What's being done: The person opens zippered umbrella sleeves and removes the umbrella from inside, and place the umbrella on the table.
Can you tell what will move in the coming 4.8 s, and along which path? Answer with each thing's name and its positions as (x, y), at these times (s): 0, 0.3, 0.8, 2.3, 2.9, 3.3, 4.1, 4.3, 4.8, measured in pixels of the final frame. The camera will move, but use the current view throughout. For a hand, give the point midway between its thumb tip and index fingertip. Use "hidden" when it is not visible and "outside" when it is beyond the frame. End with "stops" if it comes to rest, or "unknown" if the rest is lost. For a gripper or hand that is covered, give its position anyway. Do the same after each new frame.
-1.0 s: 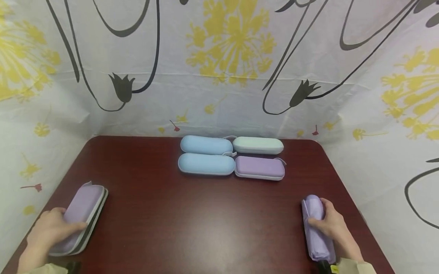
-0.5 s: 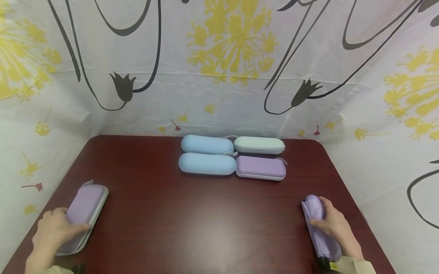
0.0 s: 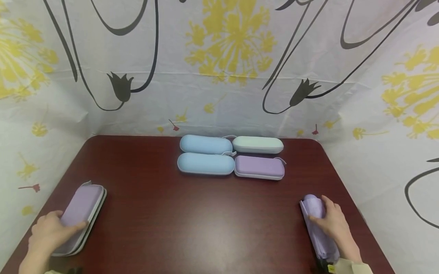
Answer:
light blue zippered umbrella case: (206, 164) (206, 164) (206, 164) (204, 162) (199, 167) (198, 172) (201, 187) (203, 192) (206, 201)
left hand: (76, 217) (86, 202) (151, 179) (187, 158) (182, 162) (180, 168) (182, 183) (183, 187) (186, 195)
right hand: (320, 207) (313, 197) (271, 186) (228, 164) (223, 169) (222, 174) (226, 189) (229, 193) (234, 201)

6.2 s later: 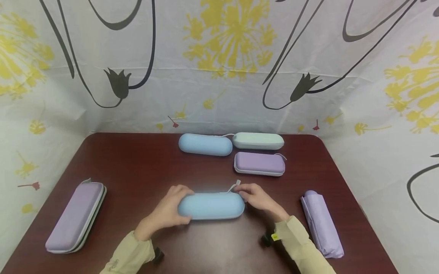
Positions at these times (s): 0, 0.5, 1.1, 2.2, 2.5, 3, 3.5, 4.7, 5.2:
light blue zippered umbrella case: (211, 205) (211, 207) (211, 207) (209, 207) (209, 207) (209, 206) (208, 205) (204, 199) (204, 196)
right hand: (240, 191) (236, 194) (237, 194) (248, 197) (251, 201) (252, 205) (250, 206) (241, 192) (234, 190)

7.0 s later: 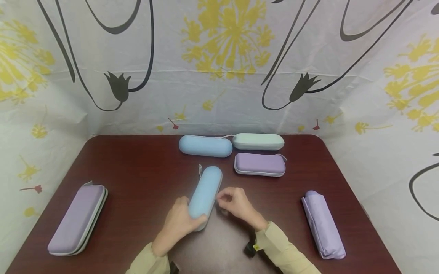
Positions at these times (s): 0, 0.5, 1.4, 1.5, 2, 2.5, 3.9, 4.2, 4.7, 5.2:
light blue zippered umbrella case: (205, 197) (205, 199) (204, 200) (204, 200) (206, 200) (208, 200) (216, 193) stops
left hand: (200, 211) (200, 205) (211, 176) (211, 176) (207, 180) (204, 181) (203, 183) stops
right hand: (222, 199) (224, 199) (224, 200) (224, 200) (225, 199) (229, 202) (252, 205) stops

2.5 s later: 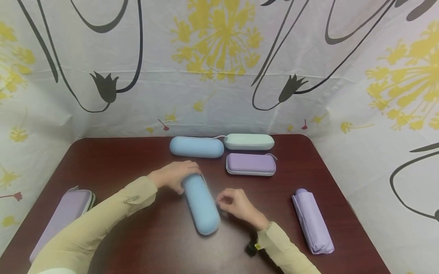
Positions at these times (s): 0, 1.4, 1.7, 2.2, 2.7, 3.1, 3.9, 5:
light blue zippered umbrella case: (200, 202) (208, 194) (208, 194) (210, 192) (210, 193) (207, 192) (208, 192) (208, 188)
right hand: (222, 203) (244, 204) (244, 205) (246, 206) (246, 206) (247, 204) (245, 207) (225, 204)

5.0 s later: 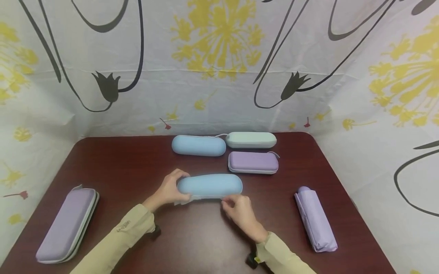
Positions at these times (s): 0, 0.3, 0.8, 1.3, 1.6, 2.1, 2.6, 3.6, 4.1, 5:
light blue zippered umbrella case: (210, 186) (210, 186) (210, 187) (210, 186) (209, 186) (209, 186) (208, 188) (206, 193) (205, 193) (201, 193)
left hand: (194, 186) (194, 187) (194, 187) (194, 187) (194, 187) (194, 187) (193, 186) (201, 168) (201, 166) (201, 187)
right hand: (228, 202) (222, 202) (216, 203) (209, 203) (209, 203) (211, 199) (232, 182) (222, 212) (223, 199) (217, 191)

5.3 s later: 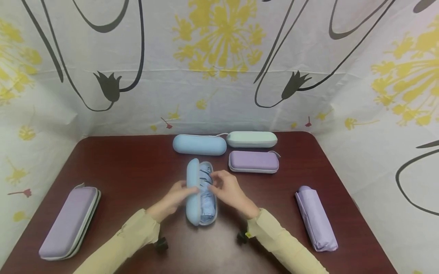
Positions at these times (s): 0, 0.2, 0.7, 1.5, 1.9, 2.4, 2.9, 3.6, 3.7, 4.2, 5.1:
light blue zippered umbrella case: (202, 193) (201, 192) (201, 192) (201, 191) (202, 191) (200, 192) (181, 194) (137, 197) (131, 198) (116, 200) (104, 202)
blue folded umbrella with dark pattern: (207, 193) (208, 194) (209, 193) (211, 193) (212, 192) (213, 186) (238, 190) (280, 207) (283, 208) (295, 213) (298, 215)
purple zippered umbrella case: (71, 222) (71, 222) (71, 222) (71, 222) (71, 222) (71, 222) (71, 222) (71, 222) (71, 222) (71, 222) (60, 222)
left hand: (199, 187) (198, 187) (197, 187) (198, 186) (198, 186) (197, 188) (176, 189) (135, 193) (129, 194) (111, 194) (106, 197)
right hand: (214, 181) (211, 177) (207, 179) (210, 178) (212, 174) (218, 168) (242, 172) (284, 188) (287, 190) (298, 194) (301, 195)

